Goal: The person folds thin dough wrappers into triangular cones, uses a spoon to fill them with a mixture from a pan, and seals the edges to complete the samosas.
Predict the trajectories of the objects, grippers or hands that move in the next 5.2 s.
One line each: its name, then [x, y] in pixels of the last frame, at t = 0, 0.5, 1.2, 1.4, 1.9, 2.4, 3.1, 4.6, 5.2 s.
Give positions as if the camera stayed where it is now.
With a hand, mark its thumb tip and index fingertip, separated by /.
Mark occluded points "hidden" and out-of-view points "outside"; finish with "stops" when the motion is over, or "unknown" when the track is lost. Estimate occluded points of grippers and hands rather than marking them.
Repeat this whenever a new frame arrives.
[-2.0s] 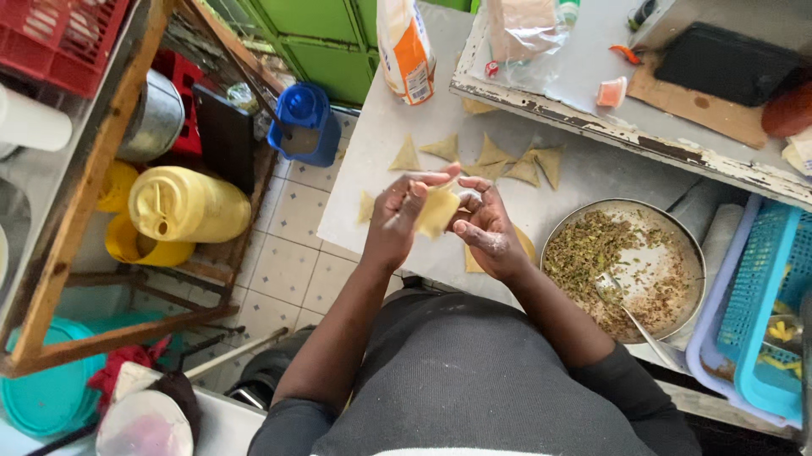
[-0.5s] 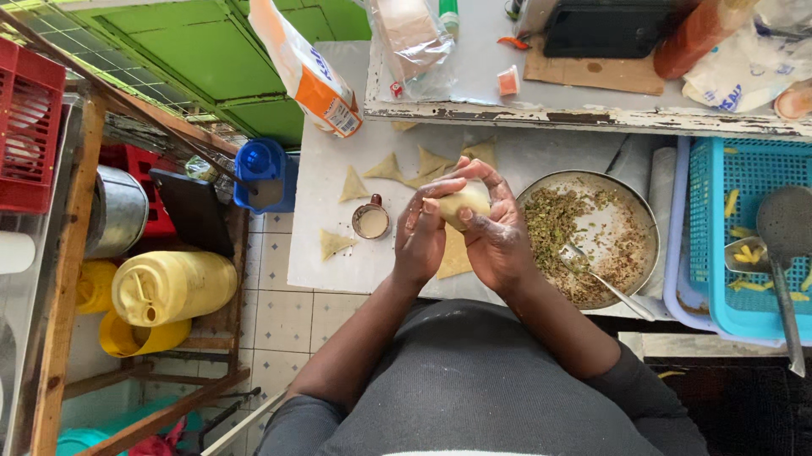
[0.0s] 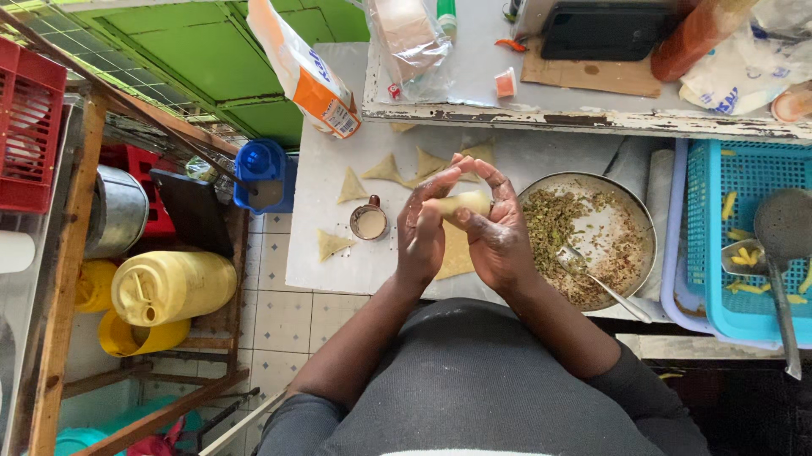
dough cone samosa: [462, 206] [457, 206] [487, 217] [501, 215] [489, 212] [500, 223] [498, 234] [572, 210] [536, 202]
metal spoon: [604, 286] [604, 286] [604, 286] [604, 286] [604, 286] [618, 268] [609, 247] [602, 269] [608, 251]
left hand: [434, 205]/[455, 173] [433, 201]/[440, 163] [467, 279]/[490, 253] [496, 276]/[512, 237] [520, 258]/[517, 220] [519, 263]/[515, 230] [516, 267]/[512, 242] [582, 258]/[576, 186] [546, 238]/[546, 188]
right hand: [459, 215]/[479, 168] [485, 205]/[494, 177] [475, 244]/[479, 250] [504, 269]/[491, 263] [634, 303]/[652, 279] [644, 268]/[646, 262] [637, 254]/[629, 245] [609, 309]/[604, 292] [640, 258]/[630, 251]

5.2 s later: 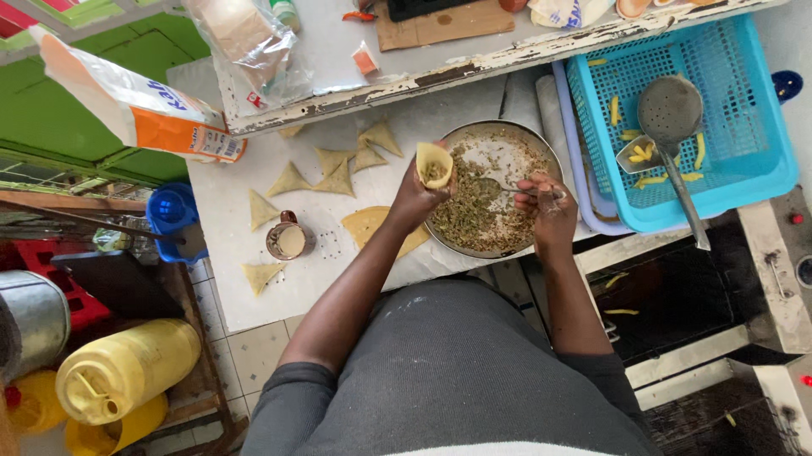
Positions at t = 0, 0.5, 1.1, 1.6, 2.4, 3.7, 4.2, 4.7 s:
dough cone samosa: [434, 166] [451, 191] [441, 176] [440, 193] [456, 193] [469, 198] [459, 192] [462, 213]
metal spoon: [516, 190] [517, 189] [546, 185] [554, 195] [497, 214] [516, 215] [560, 200] [524, 226]
left hand: [455, 198]/[439, 149] [465, 226]/[463, 186] [454, 219]/[447, 173] [456, 224]/[453, 187] [475, 234]/[468, 202] [469, 231]/[475, 202] [468, 228]/[466, 182] [473, 256]/[480, 178]
right hand: [545, 187]/[536, 184] [572, 206]/[565, 208] [586, 180]/[571, 177] [604, 193]/[588, 185] [525, 228]/[512, 222] [552, 231]/[529, 221] [610, 204]/[616, 191] [540, 225]/[571, 200]

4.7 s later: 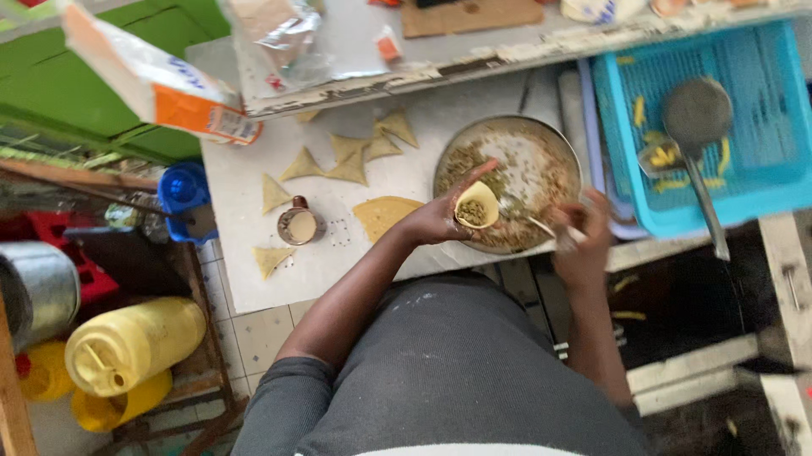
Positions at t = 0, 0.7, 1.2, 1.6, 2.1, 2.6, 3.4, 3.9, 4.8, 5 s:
dough cone samosa: [476, 206] [462, 227] [453, 218] [446, 188] [386, 212] [263, 268] [280, 267] [313, 248] [338, 231] [327, 232]
left hand: [485, 251]/[497, 172] [472, 254]/[478, 234] [468, 246]/[477, 215] [461, 228]/[460, 196] [413, 231]/[406, 207] [277, 269]/[272, 248] [294, 273]/[295, 245] [326, 259]/[322, 231] [353, 245]/[351, 211] [342, 244]/[339, 207]
right hand: [555, 222]/[587, 199] [466, 219]/[457, 191] [454, 216]/[445, 187] [448, 218]/[444, 203] [404, 221]/[393, 215] [302, 233]/[260, 238] [309, 237]/[263, 263] [365, 221]/[324, 242] [353, 210]/[325, 213] [349, 214]/[325, 219]

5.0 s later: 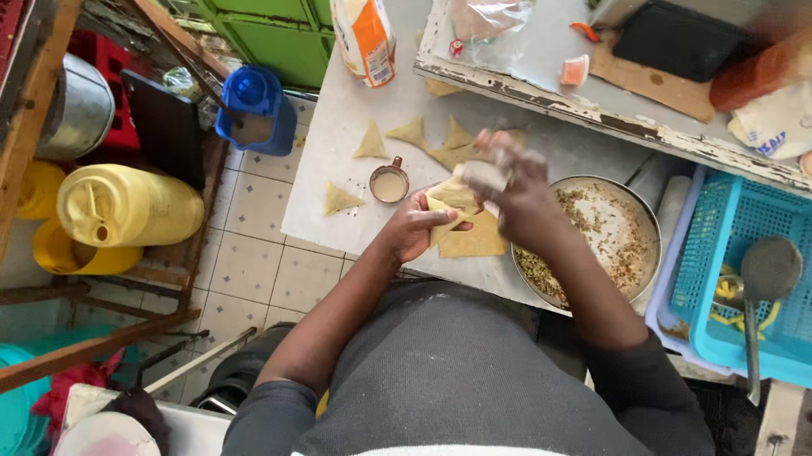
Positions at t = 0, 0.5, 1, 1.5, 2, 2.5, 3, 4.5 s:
dough cone samosa: [452, 203] [448, 208] [445, 196] [432, 191] [455, 207] [434, 203] [318, 154] [339, 149]
thin dough wrapper: hidden hidden hidden hidden hidden [451, 229] [451, 229] [471, 218]
left hand: [461, 221]/[469, 187] [461, 228]/[466, 200] [456, 213]/[457, 193] [438, 200]/[443, 168] [439, 207]/[438, 196] [404, 201]/[420, 208] [330, 159]/[301, 135] [448, 258]/[443, 231]
right hand: [483, 198]/[464, 192] [514, 231]/[473, 229] [454, 209]/[465, 173] [446, 221]/[481, 171] [450, 224]/[486, 174] [427, 223]/[461, 175] [470, 233]/[484, 195] [455, 258]/[453, 236]

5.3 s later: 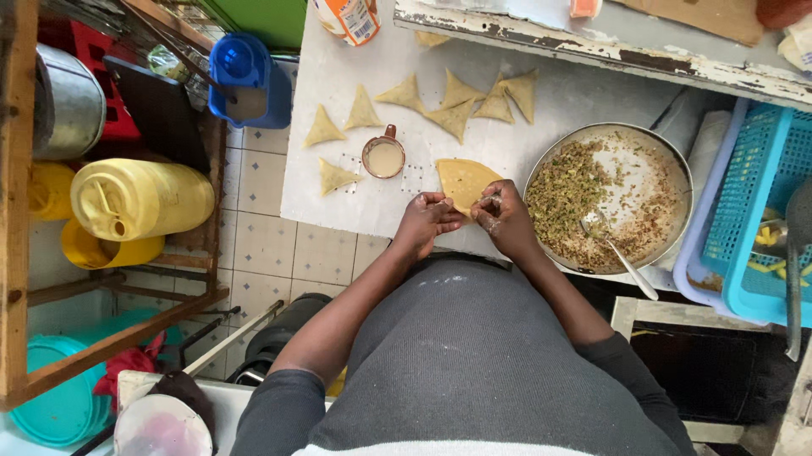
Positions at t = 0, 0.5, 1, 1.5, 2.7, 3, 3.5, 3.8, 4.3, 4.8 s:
thin dough wrapper: [466, 185] [473, 198] [477, 196] [485, 189] [483, 180] [467, 187] [446, 193] [451, 193] [421, 187] [379, 193]
thin dough wrapper: hidden hidden hidden hidden hidden [511, 195] [487, 195] [497, 196] [508, 176] [468, 195]
left hand: [451, 204]/[445, 203] [462, 217]/[459, 181] [471, 208]/[482, 185] [487, 199]/[480, 188] [482, 206]/[481, 201] [454, 195]/[450, 193] [450, 194]/[452, 186] [447, 186]/[449, 189] [419, 197]/[409, 176] [370, 198]/[358, 193]
right hand: [476, 217]/[487, 199] [493, 202]/[503, 181] [494, 188]/[513, 170] [493, 192]/[511, 175] [506, 189]/[521, 179] [494, 202]/[522, 178] [490, 209]/[500, 172] [496, 181]/[517, 153] [536, 172]/[562, 146] [480, 188]/[480, 153]

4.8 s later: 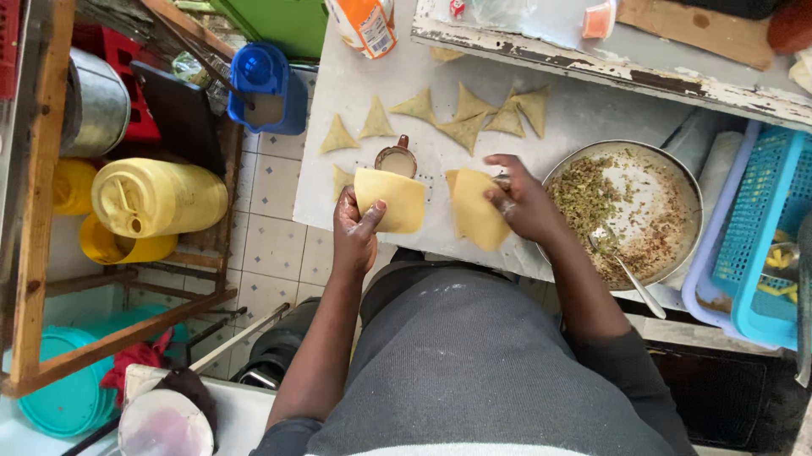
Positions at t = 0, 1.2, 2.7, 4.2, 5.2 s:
thin dough wrapper: [391, 201] [513, 182] [474, 194] [469, 196] [480, 202]
thin dough wrapper: [477, 206] [485, 230] stops
left hand: [381, 205]/[370, 200] [461, 209]/[460, 185] [458, 220]/[458, 219] [476, 207]/[466, 194] [471, 202]/[473, 196]
right hand: [489, 200]/[491, 166] [526, 191]/[564, 154] [479, 216]/[491, 197] [493, 217]/[503, 196] [499, 206]/[508, 180]

